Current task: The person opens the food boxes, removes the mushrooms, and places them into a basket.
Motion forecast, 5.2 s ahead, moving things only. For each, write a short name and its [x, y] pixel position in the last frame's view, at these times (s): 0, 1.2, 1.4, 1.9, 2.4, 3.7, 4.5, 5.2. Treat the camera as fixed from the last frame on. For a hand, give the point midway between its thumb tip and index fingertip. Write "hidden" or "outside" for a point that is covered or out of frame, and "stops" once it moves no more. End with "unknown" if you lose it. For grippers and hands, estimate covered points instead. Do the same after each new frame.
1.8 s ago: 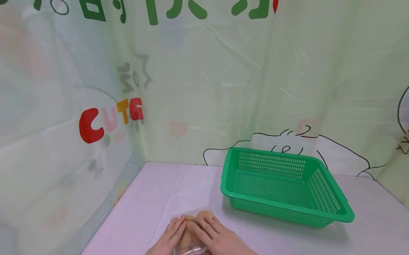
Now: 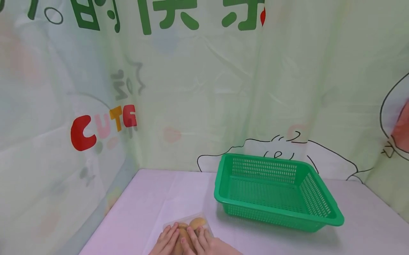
left hand: [189, 240] [174, 234] [177, 235] [180, 235] [178, 236] [182, 237] stops
right hand: [193, 247] [201, 208] [201, 212] [201, 216] [207, 233] [197, 223] [200, 220] [201, 219]

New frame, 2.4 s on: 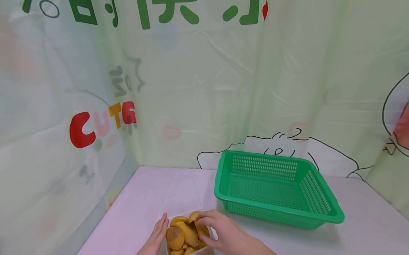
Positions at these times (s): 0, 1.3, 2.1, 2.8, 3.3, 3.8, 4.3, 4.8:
slender yellow mushroom: [200, 225] [199, 226] [199, 226] [198, 226] [199, 228] [196, 220] [204, 214] [224, 200]
right hand: [207, 231] [197, 220] [199, 217] [201, 217] [201, 217] [203, 209] [212, 202] [233, 189]

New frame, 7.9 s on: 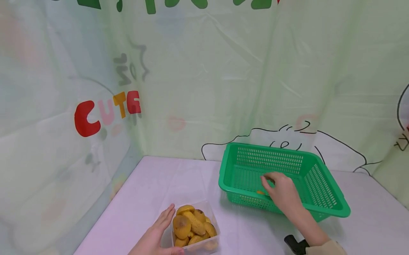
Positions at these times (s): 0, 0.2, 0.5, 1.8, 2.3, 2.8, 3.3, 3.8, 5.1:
thick-stemmed yellow mushroom: [193, 220] [193, 220] [193, 220] [191, 218] [192, 218] [192, 215] [194, 213] [197, 210] [227, 186]
right hand: [270, 178] [263, 179] [241, 188] [198, 221] [197, 222] [200, 218] [203, 216] [207, 214] [238, 190]

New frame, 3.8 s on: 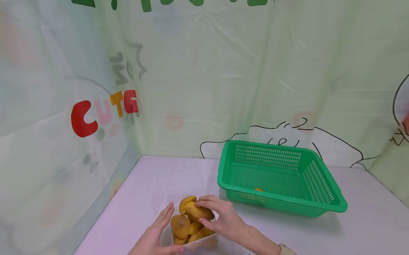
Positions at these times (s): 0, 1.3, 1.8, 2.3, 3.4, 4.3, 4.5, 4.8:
thick-stemmed yellow mushroom: [196, 209] [226, 184] [240, 176] [257, 177] [258, 179] [236, 170] stops
right hand: [206, 213] [237, 187] [252, 179] [267, 179] [269, 182] [260, 181] [253, 185] [241, 190]

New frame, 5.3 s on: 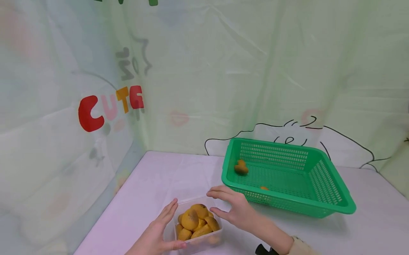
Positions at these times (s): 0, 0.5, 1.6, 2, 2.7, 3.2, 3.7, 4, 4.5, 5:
yellow mushroom with brown-patched cap: [189, 220] [189, 220] [187, 220] [188, 220] [189, 215] [193, 209] [201, 201] [210, 194] [230, 176] [249, 168]
right hand: [217, 203] [199, 214] [196, 222] [195, 222] [199, 214] [205, 209] [214, 201] [223, 194] [243, 176] [260, 170]

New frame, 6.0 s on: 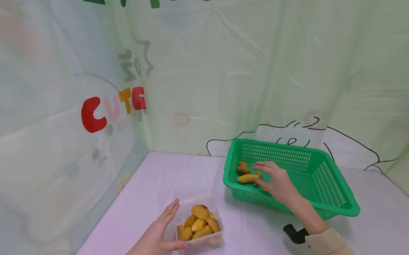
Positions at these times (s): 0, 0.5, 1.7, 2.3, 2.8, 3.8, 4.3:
right hand: [262, 174] [249, 177] [206, 222] [200, 229] [201, 233] [204, 234] [206, 233]

